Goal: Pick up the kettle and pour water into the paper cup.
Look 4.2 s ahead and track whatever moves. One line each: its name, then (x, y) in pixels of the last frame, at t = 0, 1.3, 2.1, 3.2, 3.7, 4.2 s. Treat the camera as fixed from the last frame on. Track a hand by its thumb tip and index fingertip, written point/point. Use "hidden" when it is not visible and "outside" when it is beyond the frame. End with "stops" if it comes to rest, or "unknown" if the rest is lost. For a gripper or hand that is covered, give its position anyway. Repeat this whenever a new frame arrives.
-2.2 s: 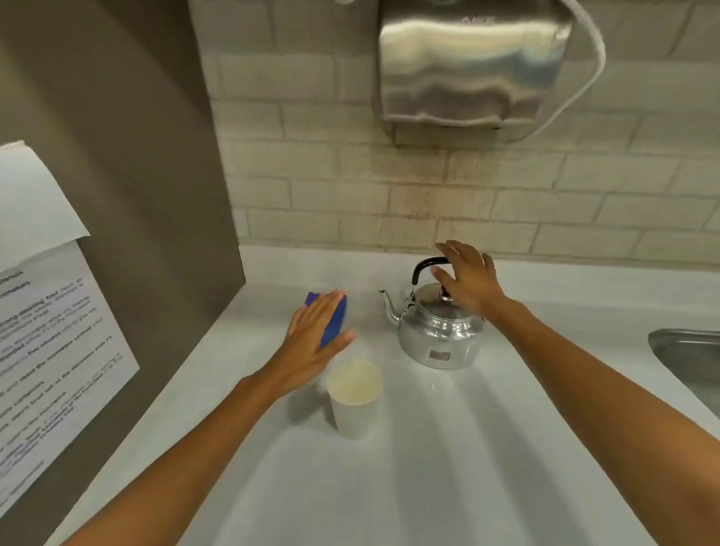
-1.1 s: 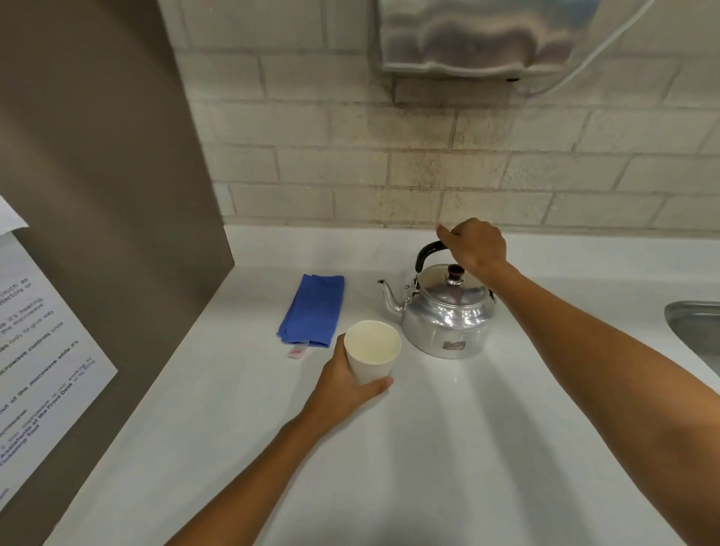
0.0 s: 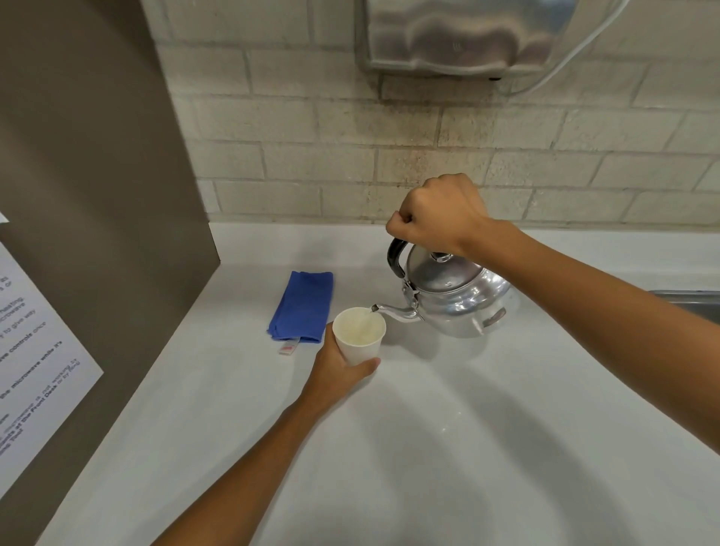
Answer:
right hand: (404, 211)/(433, 222) (389, 214)/(416, 219) (385, 214)/(411, 218) (388, 208)/(411, 210) (389, 210)/(415, 213) (405, 214)/(437, 227)

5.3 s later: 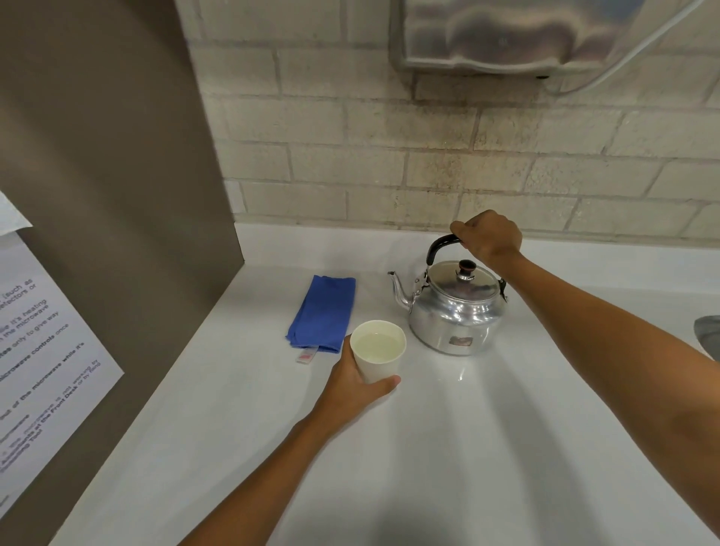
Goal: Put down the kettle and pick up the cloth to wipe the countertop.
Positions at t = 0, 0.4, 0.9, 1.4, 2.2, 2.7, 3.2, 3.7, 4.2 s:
blue folded cloth: (323, 313) (323, 313) (323, 313) (326, 312) (317, 348) (350, 335) (346, 343) (310, 408) (341, 464)
left hand: (400, 379)/(368, 334) (398, 379)/(367, 335) (387, 409)/(356, 330) (323, 330)/(320, 302) (338, 371)/(336, 338) (357, 334)/(357, 303) (357, 343)/(362, 313) (333, 399)/(332, 363) (366, 444)/(349, 400)
right hand: (459, 227)/(472, 245) (455, 226)/(465, 247) (466, 236)/(473, 215) (415, 383)/(426, 352) stops

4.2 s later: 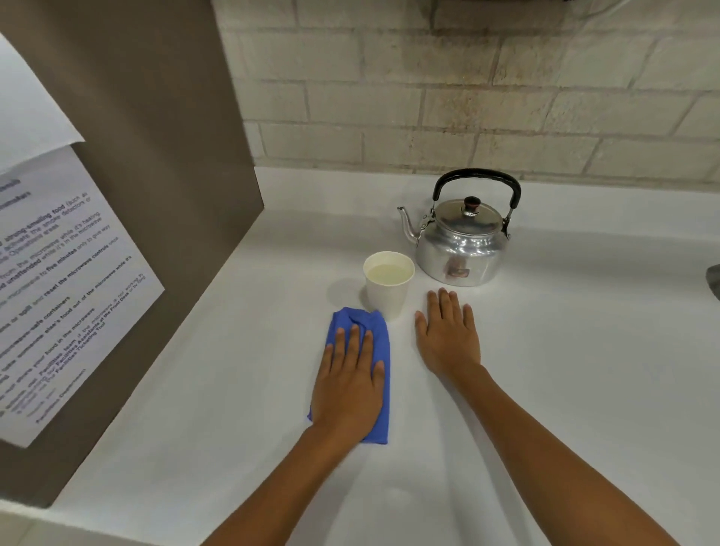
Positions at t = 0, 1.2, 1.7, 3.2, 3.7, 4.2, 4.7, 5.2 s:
blue folded cloth: (353, 375) (386, 389) (442, 400) (405, 422) (325, 360) (320, 343) (301, 337) (325, 275)
left hand: (375, 357)/(361, 322) (325, 336)/(312, 307) (325, 336)/(313, 306) (327, 336)/(312, 305) (287, 329)/(278, 302) (341, 327)/(322, 292) (319, 325)/(318, 293) (344, 264)/(338, 242)
right hand: (421, 313)/(434, 289) (364, 369)/(385, 331) (426, 379)/(437, 339) (376, 401)/(385, 352) (298, 342)/(309, 306) (368, 354)/(374, 317) (438, 334)/(450, 305) (436, 332)/(451, 302)

